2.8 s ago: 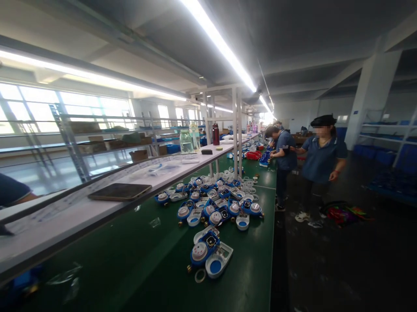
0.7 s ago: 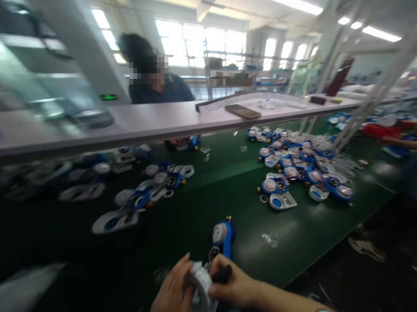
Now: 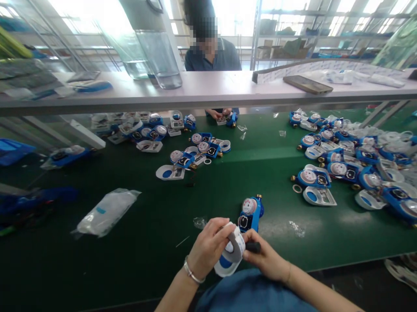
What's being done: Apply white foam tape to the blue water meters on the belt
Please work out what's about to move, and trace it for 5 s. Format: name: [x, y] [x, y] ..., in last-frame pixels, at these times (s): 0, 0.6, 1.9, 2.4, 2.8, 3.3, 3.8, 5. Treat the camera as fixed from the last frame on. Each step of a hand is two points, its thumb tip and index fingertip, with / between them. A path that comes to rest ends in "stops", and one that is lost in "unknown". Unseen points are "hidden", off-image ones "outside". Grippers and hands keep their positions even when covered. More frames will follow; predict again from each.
white foam tape roll: [233, 244] [226, 252] [233, 258] [232, 263] [230, 266] [238, 272] [191, 244] [183, 244]
blue water meter with open white lid: [248, 221] [248, 221] [248, 221] [248, 221] [248, 221] [248, 221] [248, 221] [261, 222]
small black wired battery: [253, 247] [246, 233] [246, 237] [260, 214] [241, 243] [239, 233] [272, 217] [274, 222]
left hand: [227, 236]/[234, 228] [227, 239]/[236, 234] [226, 246]/[233, 230] [226, 251]/[236, 239] [226, 252]/[236, 241] [238, 262]/[247, 252] [195, 231]/[199, 216] [269, 207]/[261, 199]
right hand: [245, 254]/[248, 247] [252, 240]/[243, 230] [253, 239]/[250, 234] [262, 222]/[262, 216] [249, 249]/[250, 247] [246, 234]/[248, 237] [275, 221]/[276, 224] [275, 220]/[274, 223]

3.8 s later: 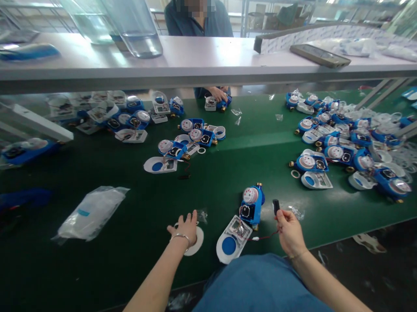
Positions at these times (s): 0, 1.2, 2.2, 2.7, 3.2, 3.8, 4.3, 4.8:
white foam tape roll: [192, 240] [183, 241] [183, 241] [181, 250] [180, 254] [184, 246] stops
blue water meter with open white lid: [246, 215] [263, 210] [264, 215] [274, 200] [289, 183] stops
blue water meter with open white lid: [199, 139] [199, 139] [199, 139] [199, 139] [199, 139] [179, 174] [223, 222] [240, 211]
blue water meter with open white lid: [168, 154] [168, 154] [168, 154] [168, 154] [168, 154] [141, 168] [148, 173] [153, 176]
small black wired battery: hidden hidden hidden hidden hidden hidden [185, 207] [195, 224]
small white plastic ring: [201, 151] [201, 151] [201, 151] [201, 151] [201, 151] [201, 151] [237, 240] [263, 233]
left hand: [194, 227]/[197, 211] [271, 197]/[261, 188] [273, 202]/[260, 193] [179, 248]/[180, 233] [170, 248]/[177, 229] [153, 169]/[142, 165] [160, 176]/[151, 169] [228, 251]/[228, 235]
right hand: [280, 212]/[280, 213] [276, 209]/[275, 211] [279, 205]/[278, 204] [295, 191]/[295, 190] [269, 188]/[271, 184] [190, 190]/[188, 170] [250, 232]/[237, 208] [262, 226]/[261, 211]

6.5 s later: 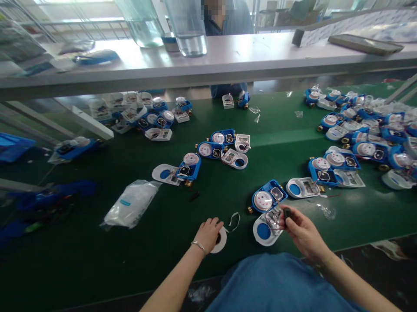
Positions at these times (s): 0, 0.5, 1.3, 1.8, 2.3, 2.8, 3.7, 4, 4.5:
white foam tape roll: [216, 239] [249, 254] [257, 263] [259, 270] [260, 264] [244, 240] [240, 231] [239, 232] [243, 235]
small black wired battery: [287, 214] [266, 222] [272, 220] [271, 218] [268, 221] [272, 222] [261, 223] [260, 236] [265, 230]
left hand: [217, 237]/[226, 226] [257, 246]/[260, 237] [253, 254]/[267, 237] [256, 256]/[272, 256] [252, 251]/[267, 236] [243, 234]/[252, 232] [241, 229]/[249, 226] [240, 228]/[250, 225] [238, 227]/[246, 217]
right hand: [289, 221]/[285, 208] [262, 230]/[259, 221] [272, 232]/[270, 213] [263, 227]/[266, 214] [259, 232]/[260, 212] [272, 231]/[266, 215] [266, 225]/[262, 221] [266, 237]/[261, 236] [271, 232]/[266, 227]

